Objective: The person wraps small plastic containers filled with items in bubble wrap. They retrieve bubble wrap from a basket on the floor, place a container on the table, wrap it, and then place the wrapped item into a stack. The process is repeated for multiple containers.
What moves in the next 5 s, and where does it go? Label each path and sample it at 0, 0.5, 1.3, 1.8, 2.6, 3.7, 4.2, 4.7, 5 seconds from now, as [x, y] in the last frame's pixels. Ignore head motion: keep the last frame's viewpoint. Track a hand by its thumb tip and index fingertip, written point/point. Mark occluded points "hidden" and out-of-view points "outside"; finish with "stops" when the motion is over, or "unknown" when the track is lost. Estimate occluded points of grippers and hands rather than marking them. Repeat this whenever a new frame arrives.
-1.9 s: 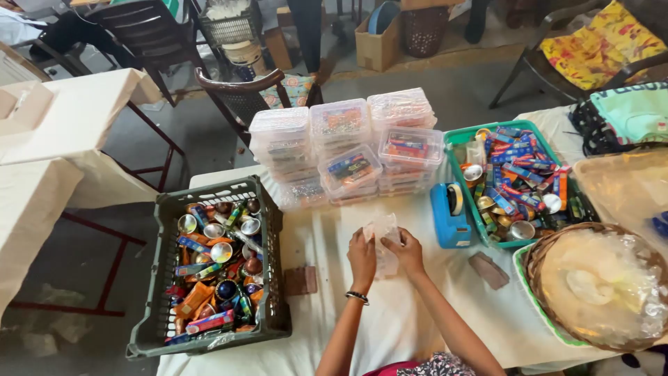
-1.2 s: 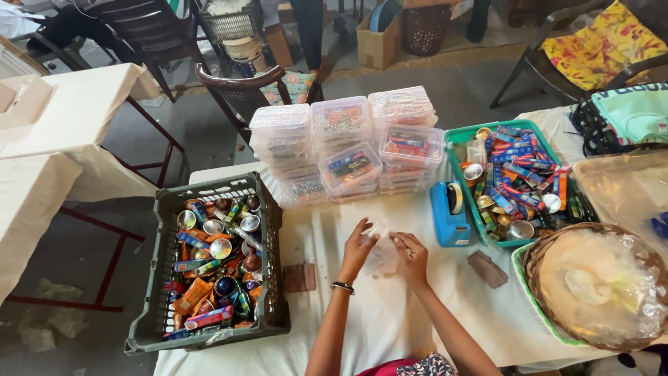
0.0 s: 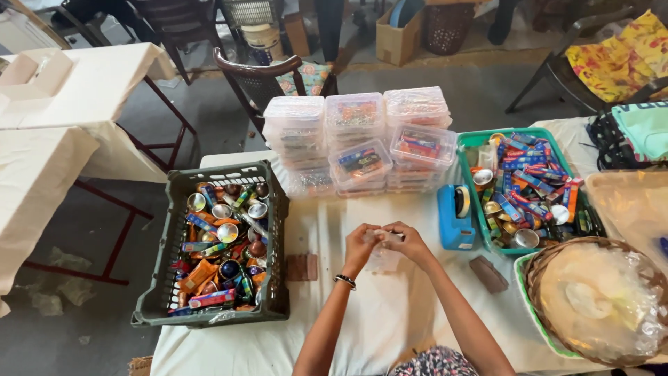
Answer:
small bubble-wrapped packet: [384, 251] [385, 248] [394, 246] [399, 243] [390, 246] [320, 166] [316, 163] hidden hidden
strip of clear tape: hidden hidden [477, 222] [472, 233] [387, 230] hidden hidden hidden hidden
left hand: [383, 236]/[379, 229] [386, 250]/[384, 237] [384, 235]/[385, 232] [389, 241]/[391, 227] [385, 243]/[377, 226] [326, 176]/[309, 165] [330, 171]/[328, 158] [363, 247]/[347, 232] [365, 290]/[362, 273]
right hand: [384, 245]/[384, 232] [390, 240]/[388, 236] [477, 223]/[475, 226] [476, 237]/[474, 241] [387, 233]/[394, 241] [420, 280]/[419, 291] unknown

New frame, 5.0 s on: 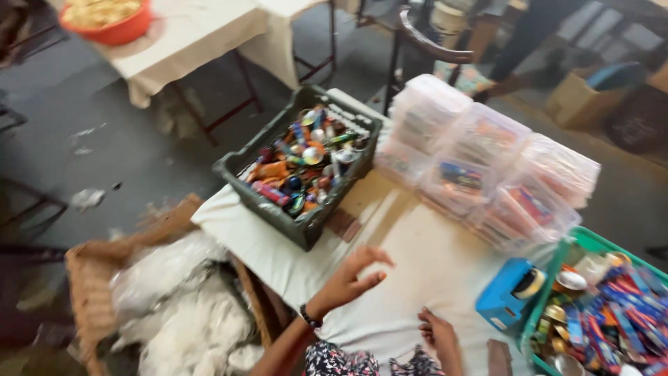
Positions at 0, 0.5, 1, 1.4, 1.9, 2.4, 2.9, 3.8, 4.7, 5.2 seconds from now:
ragged bubble wrap sheet: hidden hidden hidden hidden hidden [228, 296] [228, 290] [270, 272] [285, 262] [375, 258]
right hand: [426, 308]/[420, 317] [429, 306]/[424, 312] [425, 298]/[422, 312] [303, 271]/[307, 274] [256, 277]/[251, 275] [255, 278]/[260, 276] [272, 259]/[268, 257] [314, 261]/[303, 249] [335, 277]/[329, 254] [407, 281]/[412, 268]

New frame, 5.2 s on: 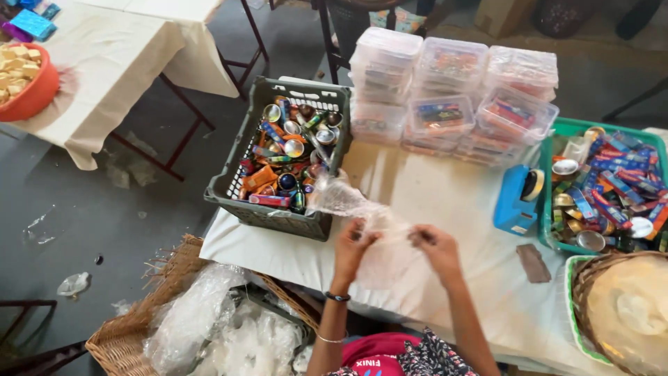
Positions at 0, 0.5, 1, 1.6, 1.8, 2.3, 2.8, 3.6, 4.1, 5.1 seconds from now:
ragged bubble wrap sheet: [376, 232] [388, 237] [348, 264] [214, 300] [180, 305] [179, 288] [218, 282] stops
clear bubble wrap piece: hidden hidden hidden hidden hidden hidden [218, 341] [173, 325] [198, 313] [223, 356]
left hand: [377, 234]/[368, 222] [365, 227]/[334, 206] [327, 291]/[309, 264] [187, 340]/[129, 365] [119, 366]/[77, 375] [194, 362]/[182, 358] [229, 321]/[222, 315] [191, 325]/[180, 312] [237, 313]/[220, 316] outside
right hand: [411, 240]/[410, 227] [441, 231]/[441, 214] [364, 249]/[350, 229] [220, 310]/[225, 278] [171, 292]/[179, 275] [182, 290]/[171, 277] [207, 276]/[190, 265] [207, 267]/[201, 260] [186, 286]/[175, 277] [235, 309]/[224, 300]

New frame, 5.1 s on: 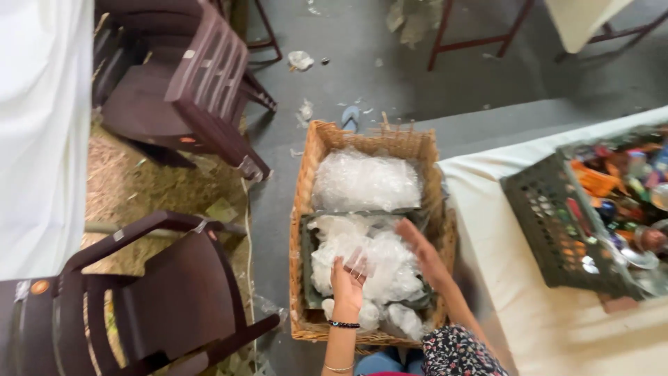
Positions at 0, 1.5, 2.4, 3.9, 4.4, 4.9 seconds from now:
clear bubble wrap piece: [384, 261] [400, 231] [370, 177] [356, 190] stops
long bubble wrap sheet: hidden hidden [379, 278] [422, 238] [447, 269] [494, 283]
left hand: [338, 259]/[342, 253] [354, 257]/[331, 244] [366, 287]/[367, 277] [356, 259]/[348, 249] [422, 282]/[402, 239] [416, 249]/[418, 246]
right hand: [417, 241]/[406, 220] [437, 242]/[434, 230] [390, 197]/[390, 185] [474, 243]/[468, 235] [479, 260]/[466, 254] [593, 321]/[587, 309]

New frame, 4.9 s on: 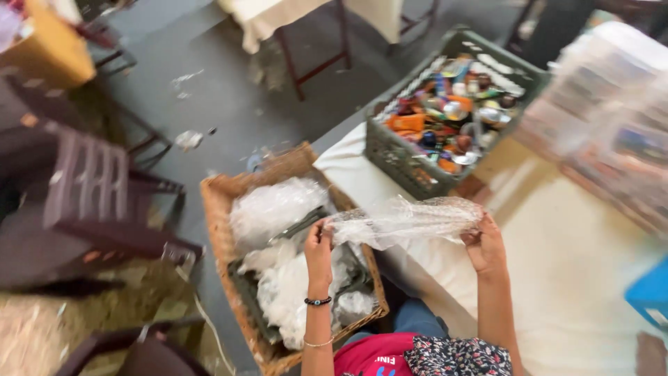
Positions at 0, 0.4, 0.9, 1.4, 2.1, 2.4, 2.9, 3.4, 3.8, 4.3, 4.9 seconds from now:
long bubble wrap sheet: [405, 221] [450, 217] [473, 254] [500, 264] [523, 285] [515, 263] [537, 243] [516, 262] [470, 252] [489, 261] [516, 259]
left hand: [328, 224]/[332, 221] [429, 234]/[431, 235] [481, 257]/[493, 253] [470, 253]/[481, 252] [478, 260]/[477, 260] [474, 235]/[469, 237] [516, 250]/[512, 242] [514, 268]/[514, 277] [455, 256]/[433, 249] [470, 288]/[478, 263] [508, 294]/[510, 266]
right hand: [481, 211]/[475, 205] [485, 237]/[478, 232] [484, 258]/[475, 254] [552, 284]/[545, 285] [587, 314]/[594, 311] [576, 290]/[578, 287] [588, 288]/[607, 279] [550, 303]/[567, 300] [497, 293]/[506, 283] [527, 275]/[532, 271] [517, 285]/[521, 272]

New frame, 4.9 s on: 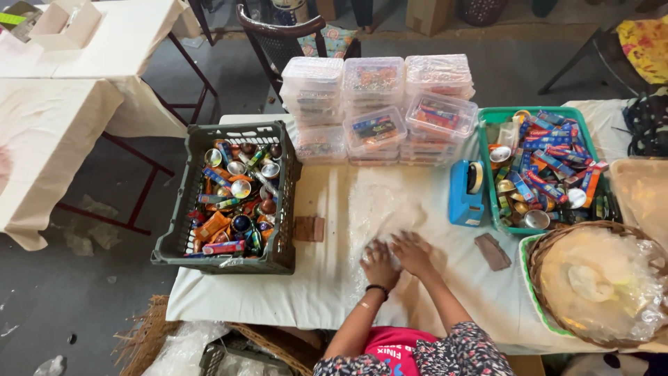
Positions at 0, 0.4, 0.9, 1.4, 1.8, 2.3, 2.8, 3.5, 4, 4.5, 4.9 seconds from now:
long bubble wrap sheet: [383, 230] [377, 226] [375, 227] [377, 221] [378, 223] [385, 231] [371, 223] [379, 228] [375, 224] [376, 231] [376, 230]
left hand: [395, 263]/[381, 241] [352, 230]/[337, 221] [335, 208]/[336, 206] [259, 138]/[261, 131] [287, 163]/[286, 156] [392, 273]/[393, 252] [388, 260]/[391, 253] [390, 294]/[391, 279] [352, 202]/[350, 188] [351, 196]/[338, 186] [349, 194]/[340, 188]
right hand: [393, 253]/[389, 241] [407, 259]/[409, 232] [408, 262]/[409, 235] [411, 262]/[408, 234] [411, 262]/[409, 234] [416, 215]/[414, 220] [390, 214]/[388, 200] [370, 222]/[371, 201] [372, 221]/[372, 200] [377, 227]/[373, 210] [378, 227]/[374, 212]

